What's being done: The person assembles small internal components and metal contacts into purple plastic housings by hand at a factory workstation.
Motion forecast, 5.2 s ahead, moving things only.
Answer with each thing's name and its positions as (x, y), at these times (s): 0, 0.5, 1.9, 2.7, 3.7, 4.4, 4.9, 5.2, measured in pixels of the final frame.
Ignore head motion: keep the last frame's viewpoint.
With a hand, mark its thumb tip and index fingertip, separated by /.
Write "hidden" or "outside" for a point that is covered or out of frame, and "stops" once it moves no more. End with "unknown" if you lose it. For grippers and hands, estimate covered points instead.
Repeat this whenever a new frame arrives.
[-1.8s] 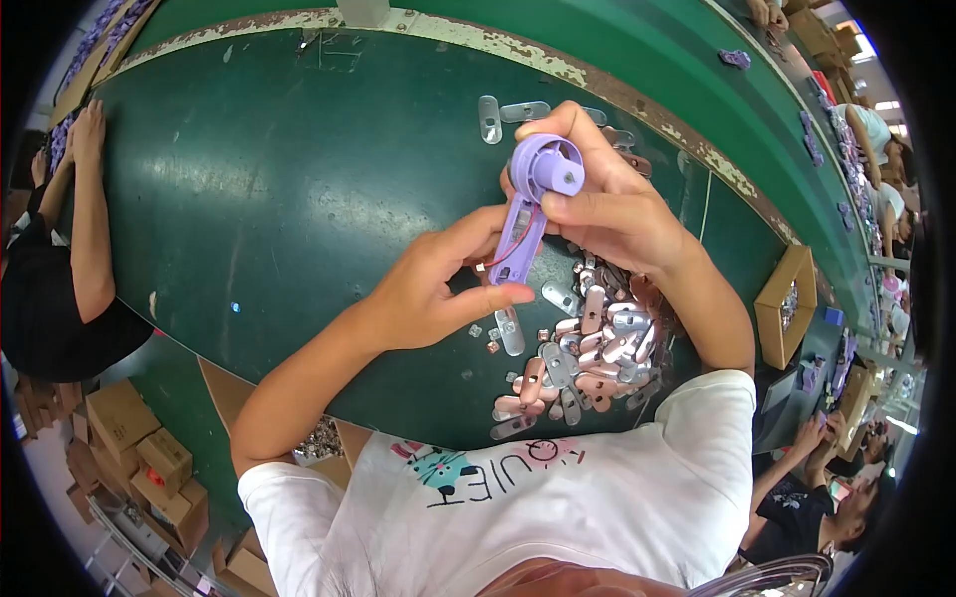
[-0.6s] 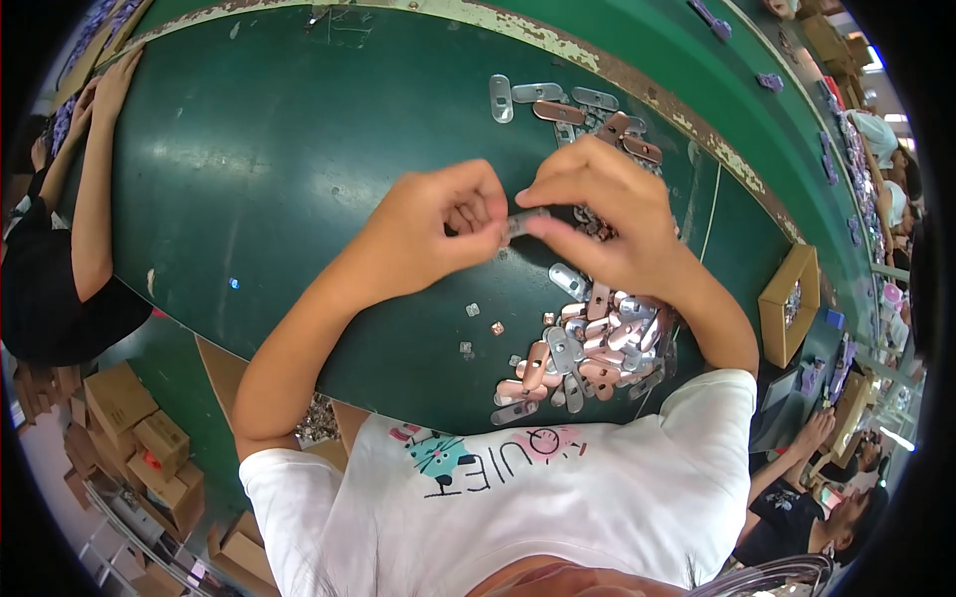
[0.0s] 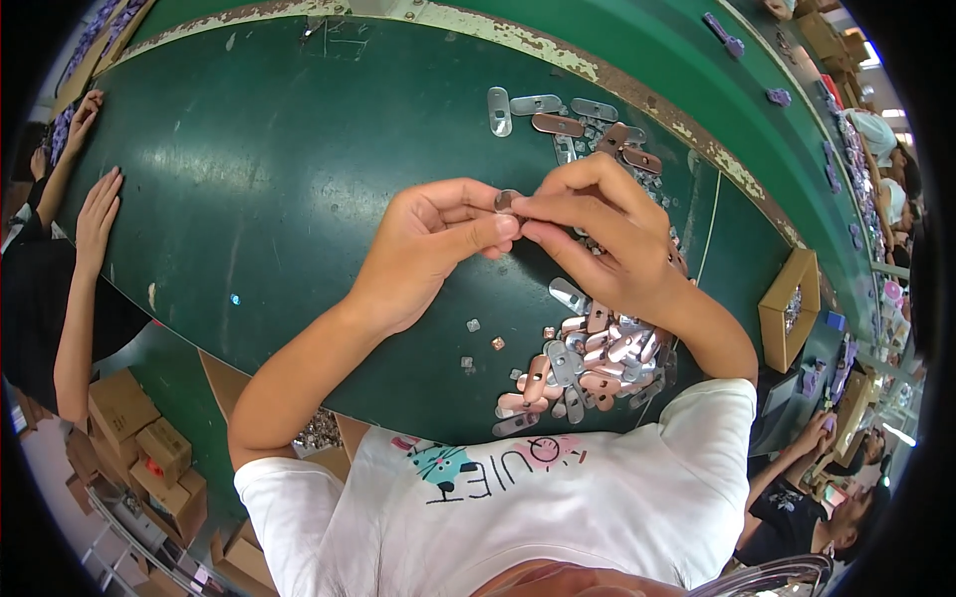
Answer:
purple mini fan housing: hidden hidden (557, 176) (524, 173) (641, 24) (763, 39) stops
oval metallic cover plate: (508, 204) (521, 208) (522, 224) hidden hidden hidden hidden hidden
oval metallic cover plate: (568, 296) (568, 296) (568, 296) (568, 296) (568, 296) (546, 313) (492, 220) (510, 196)
left hand: (507, 226)/(516, 211) (515, 226)/(520, 213) (501, 211)/(521, 214) (506, 215)/(516, 203) (505, 237)/(509, 195) (519, 319)/(540, 312) (480, 236)/(471, 230) (497, 214)/(498, 184)
right hand: (530, 234)/(529, 205) (527, 232)/(536, 211) (535, 165)/(525, 112) (526, 179)/(506, 128) (596, 8)/(608, 1) (526, 186)/(529, 161) (536, 195)/(532, 174) (554, 161)/(552, 147)

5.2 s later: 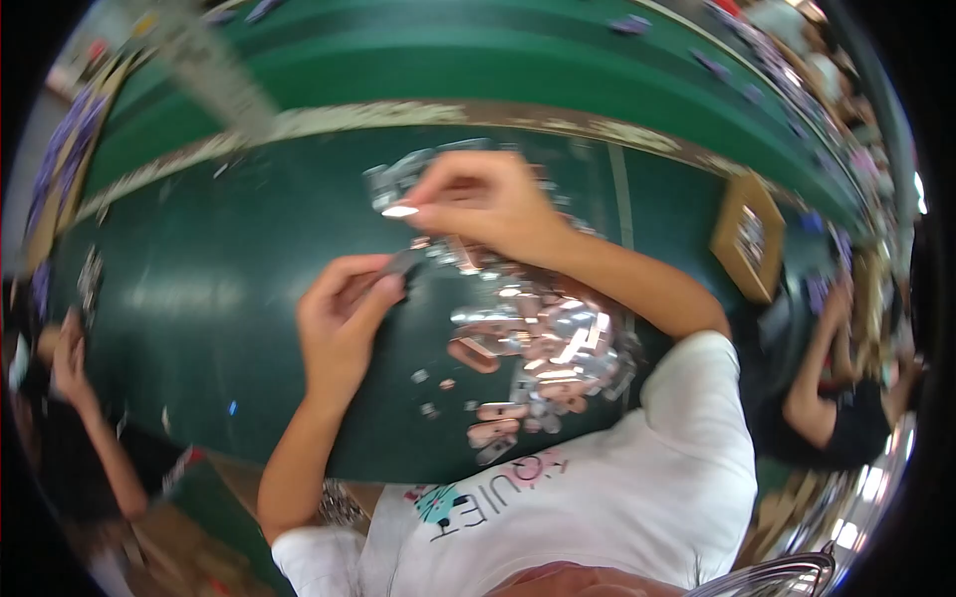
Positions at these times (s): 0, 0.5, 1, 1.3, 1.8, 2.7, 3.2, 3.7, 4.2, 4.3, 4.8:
oval metallic cover plate: (400, 264) (380, 258) (382, 259) (382, 255) (392, 263) (405, 266) (405, 281) (428, 315) hidden hidden hidden
left hand: (393, 284)/(387, 259) (373, 272)/(376, 258) (378, 277)/(377, 261) (377, 271)/(377, 259) (385, 279)/(384, 264) (400, 281)/(404, 268) (402, 289)/(407, 282) (431, 311)/(430, 304) (419, 296)/(418, 285) (415, 295)/(411, 286) (482, 368)/(477, 351)
right hand: (413, 224)/(411, 212) (409, 268)/(405, 253) (413, 266)/(399, 245) (410, 269)/(395, 252) (416, 255)/(403, 245) (415, 272)/(406, 248) (414, 293)/(399, 271) (403, 76)/(404, 42) (347, 6)/outside (343, 16)/outside (334, 13)/outside

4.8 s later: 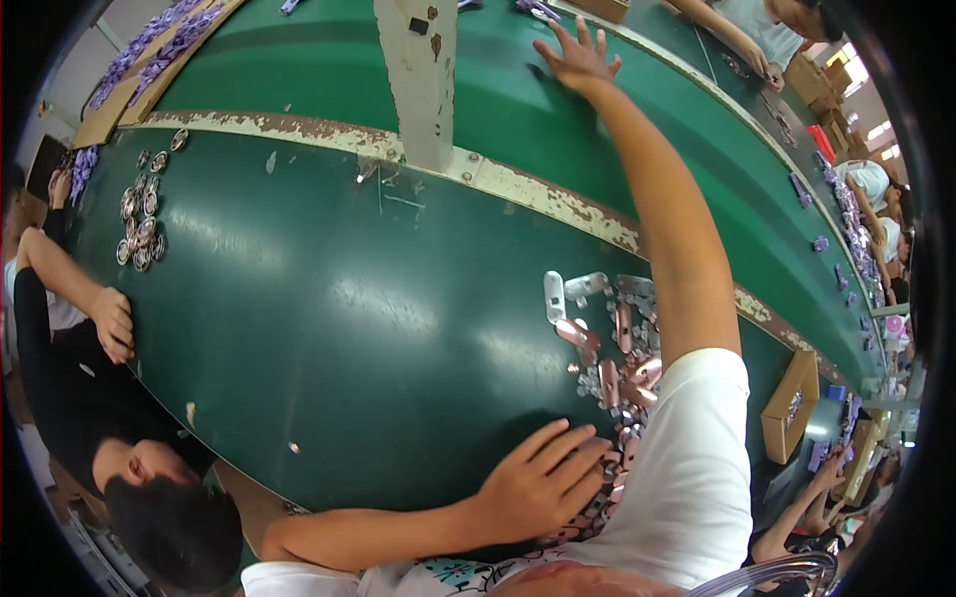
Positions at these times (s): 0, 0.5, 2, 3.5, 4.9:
purple mini fan housing: (538, 7) (538, 7) (619, 115) (609, 444) (667, 485)
left hand: (587, 486)/(590, 472) (577, 465)/(580, 447) (589, 481)/(589, 472) (551, 408)/(566, 401) (544, 442)/(539, 431)
right hand: (532, 47)/(553, 21) (575, 39)/(594, 44) (593, 95)/(617, 91) (570, 394)/(586, 338) (603, 437)/(609, 392)

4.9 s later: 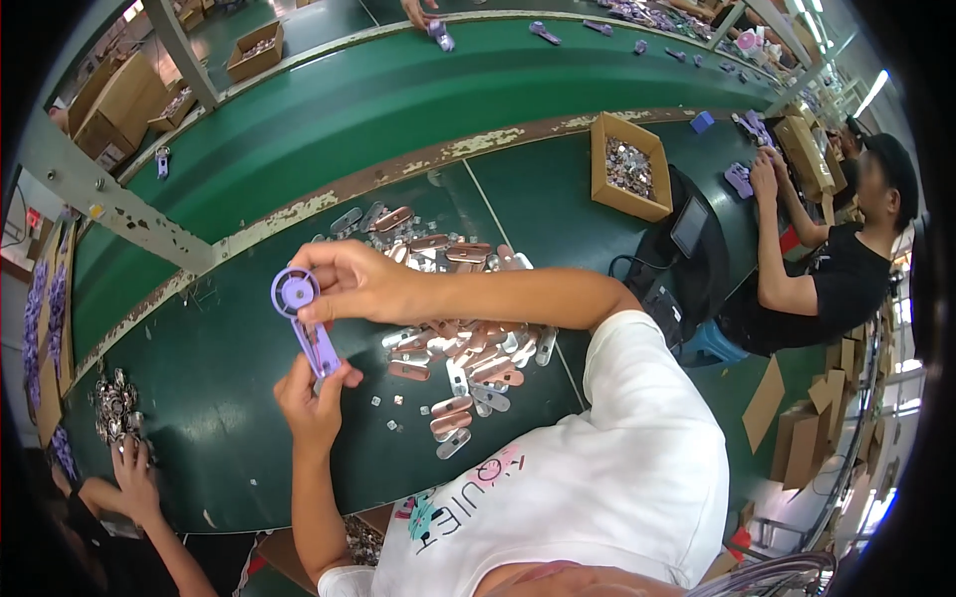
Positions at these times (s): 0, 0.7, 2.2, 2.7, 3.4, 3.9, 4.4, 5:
purple mini fan housing: (305, 316) (360, 95) (435, 56) stops
oval metallic cover plate: hidden hidden hidden hidden hidden hidden (294, 334) (316, 331)
left hand: (341, 360)/(336, 356) (363, 335)/(346, 314) (381, 427)/(389, 428) (366, 460)/(373, 460) (440, 378)/(431, 356) (421, 377)/(418, 364) (276, 333)/(284, 322) (301, 330)/(297, 320)
right hand: (304, 323)/(291, 296) (353, 94)/(367, 73) (386, 155)/(395, 131) (384, 136)/(392, 115) (347, 191)/(347, 187) (357, 245)/(354, 235) (329, 298)/(321, 288) (334, 282)/(328, 280)

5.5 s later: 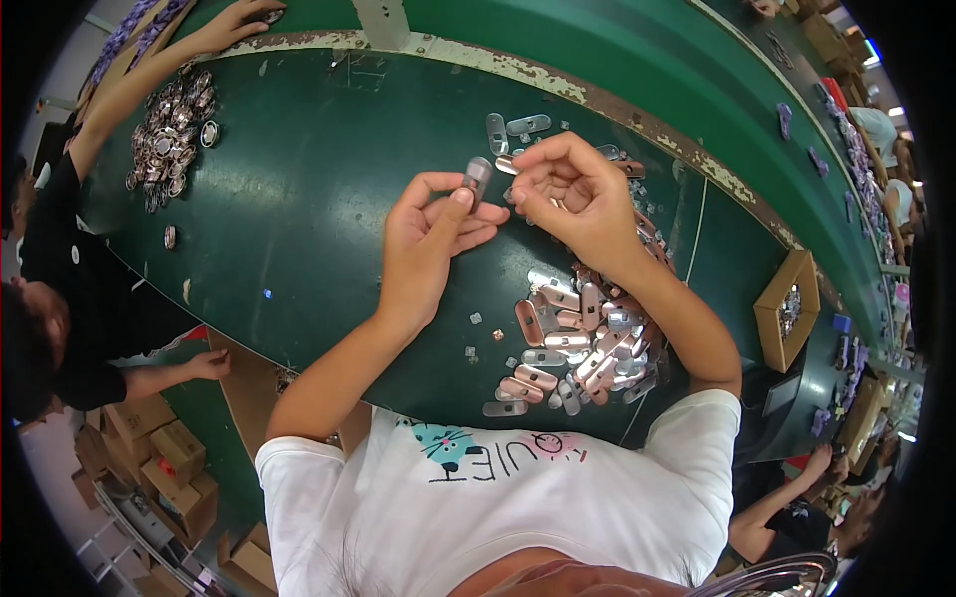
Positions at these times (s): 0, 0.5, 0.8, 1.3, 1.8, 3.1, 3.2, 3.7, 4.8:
purple mini fan housing: hidden hidden hidden hidden hidden outside outside hidden (581, 173)
oval metallic cover plate: (474, 184) (500, 196) (513, 186) (519, 157) (516, 235) hidden hidden hidden (504, 246)
left hand: (470, 195)/(473, 185) (497, 210)/(501, 198) (505, 197)/(513, 188) (517, 190)/(519, 191) (511, 231)/(522, 230) (417, 256)/(410, 249) (425, 266)/(420, 259) (403, 252)/(400, 246) (502, 235)/(504, 243)
right hand: (517, 196)/(518, 165) (517, 200)/(516, 167) (525, 191)/(517, 160) (536, 163)/(530, 145) (527, 218)/(520, 207) outside outside outside (571, 154)/(551, 94)

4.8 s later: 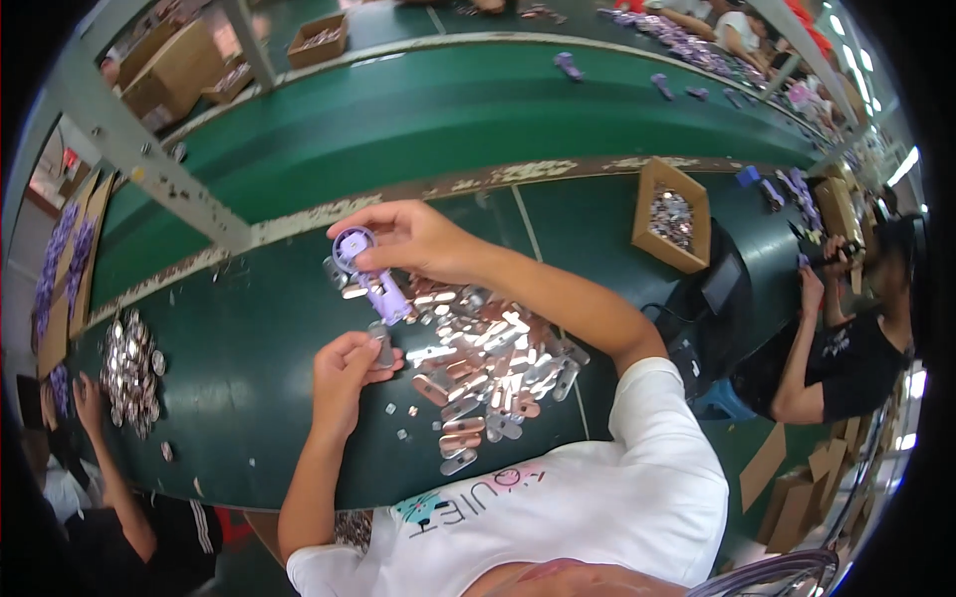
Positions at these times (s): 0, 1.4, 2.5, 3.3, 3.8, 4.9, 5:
purple mini fan housing: (369, 273) (277, 330) (284, 333) (370, 133) stops
oval metallic cover plate: hidden hidden (347, 288) (347, 288) (348, 318) (348, 335) (348, 336)
left hand: (373, 339)/(381, 343) (366, 346)/(381, 337) (368, 346)/(377, 340) (380, 337)/(370, 294) (350, 337)/(346, 324) (357, 334)/(362, 324) (359, 336)/(362, 326)
right hand: (360, 263)/(333, 230) (364, 316)/(344, 279) (368, 319)/(356, 303) (398, 147)/(399, 121) (388, 267)/(384, 260) (376, 325)/(361, 324) (375, 330)/(361, 326)

